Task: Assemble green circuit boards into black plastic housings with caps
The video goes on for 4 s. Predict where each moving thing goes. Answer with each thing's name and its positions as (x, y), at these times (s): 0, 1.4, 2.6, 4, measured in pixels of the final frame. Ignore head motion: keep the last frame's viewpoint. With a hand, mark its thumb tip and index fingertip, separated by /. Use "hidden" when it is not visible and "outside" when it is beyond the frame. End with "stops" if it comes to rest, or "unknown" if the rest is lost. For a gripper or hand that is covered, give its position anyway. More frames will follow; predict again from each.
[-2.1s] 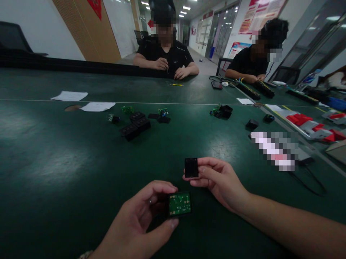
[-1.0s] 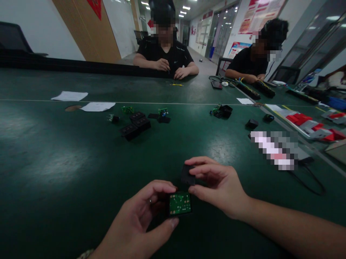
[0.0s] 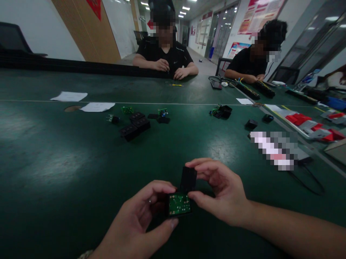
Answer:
right hand: (190, 201)/(196, 172) (190, 193)/(192, 181) (193, 189)/(193, 173) (191, 188)/(191, 168)

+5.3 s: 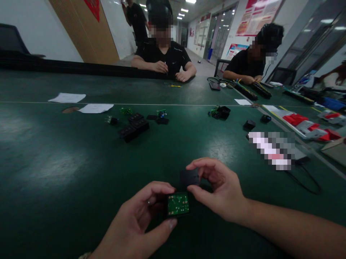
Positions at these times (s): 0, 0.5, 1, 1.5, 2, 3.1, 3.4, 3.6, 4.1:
right hand: (189, 191)/(193, 168) (192, 191)/(193, 171) (192, 194)/(200, 174) (192, 200)/(209, 192) (194, 195)/(193, 181) (194, 181)/(190, 167) (194, 178)/(191, 166) (193, 178)/(187, 164) (188, 192)/(188, 170)

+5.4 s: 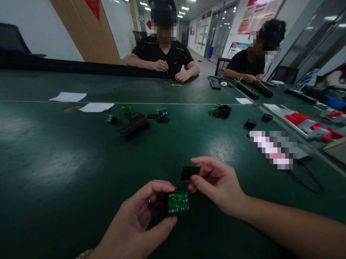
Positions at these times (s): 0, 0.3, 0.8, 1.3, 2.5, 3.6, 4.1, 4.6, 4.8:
flat black plastic cap: (190, 173) (189, 171) (193, 174) (190, 171) (187, 172) (186, 179) (187, 185) (201, 185) (196, 191)
right hand: (190, 182)/(189, 164) (189, 186)/(189, 163) (190, 182)/(194, 174) (189, 188)/(188, 163) (191, 186)/(189, 163) (188, 197)/(188, 173) (190, 205)/(188, 180) (194, 206)/(194, 181) (195, 210)/(191, 187)

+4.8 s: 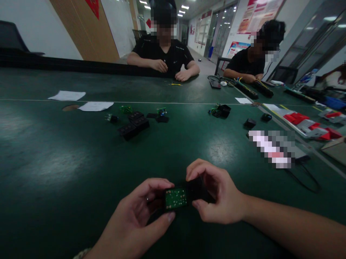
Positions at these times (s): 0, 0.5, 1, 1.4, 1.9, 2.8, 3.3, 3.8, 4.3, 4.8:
black plug housing with green circuit board: (175, 198) (175, 199) (173, 200) (172, 201) (171, 201) (171, 201) (172, 202) (172, 203) (173, 203) (173, 205)
flat black plastic cap: (195, 190) (190, 194) (183, 199) (179, 199) (178, 200) (178, 201) (179, 201) (180, 203) (181, 203) (182, 205)
right hand: (194, 209)/(190, 185) (191, 213)/(185, 190) (189, 216)/(183, 194) (188, 215)/(182, 192) (187, 214)/(181, 191) (185, 213)/(177, 192) (185, 211)/(177, 193) (185, 214)/(178, 194) (187, 214)/(180, 197) (189, 217)/(179, 200)

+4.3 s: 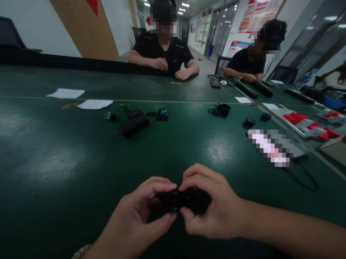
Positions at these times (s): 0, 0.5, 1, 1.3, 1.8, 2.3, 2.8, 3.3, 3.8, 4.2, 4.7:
black plug housing with green circuit board: (172, 201) (173, 203) (173, 203) (173, 203) (173, 202) (173, 202) (173, 203) (175, 200) (178, 192) stops
left hand: (173, 210)/(178, 192) (172, 213)/(177, 191) (172, 215)/(177, 193) (173, 216)/(178, 193) (173, 215)/(179, 193) (173, 215)/(178, 194) (173, 216)/(180, 194) (173, 215)/(175, 191) (173, 206)/(171, 180) (176, 205)/(174, 187) (174, 203)/(172, 186)
right hand: (186, 211)/(180, 195) (188, 214)/(179, 197) (189, 215)/(178, 199) (188, 214)/(177, 200) (186, 212)/(176, 196) (186, 213)/(175, 195) (186, 215)/(176, 196) (182, 218)/(174, 188) (179, 212)/(179, 182) (180, 212)/(178, 184) (181, 211)/(178, 185)

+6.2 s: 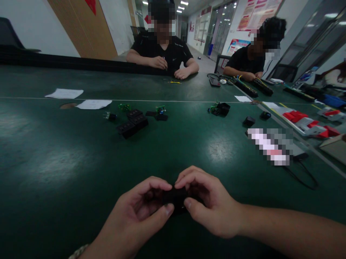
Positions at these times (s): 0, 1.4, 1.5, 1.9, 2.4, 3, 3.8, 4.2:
black plug housing with green circuit board: (175, 198) (175, 198) (174, 197) (175, 193) (175, 186) (177, 189) (173, 194) (173, 194)
flat black plastic cap: (179, 205) (178, 204) (178, 204) (177, 201) (177, 201) (177, 201) (175, 194) (175, 195)
left hand: (173, 204)/(172, 191) (174, 204)/(172, 193) (173, 205)/(171, 192) (172, 202)/(170, 182) (165, 189)/(167, 181) (161, 185)/(164, 174) (171, 204)/(166, 186) (172, 204)/(168, 185)
right hand: (186, 207)/(176, 192) (184, 203)/(174, 194) (184, 208)/(173, 190) (183, 205)/(180, 182) (181, 207)/(180, 177) (185, 204)/(184, 179) (185, 212)/(176, 181) (185, 213)/(177, 182)

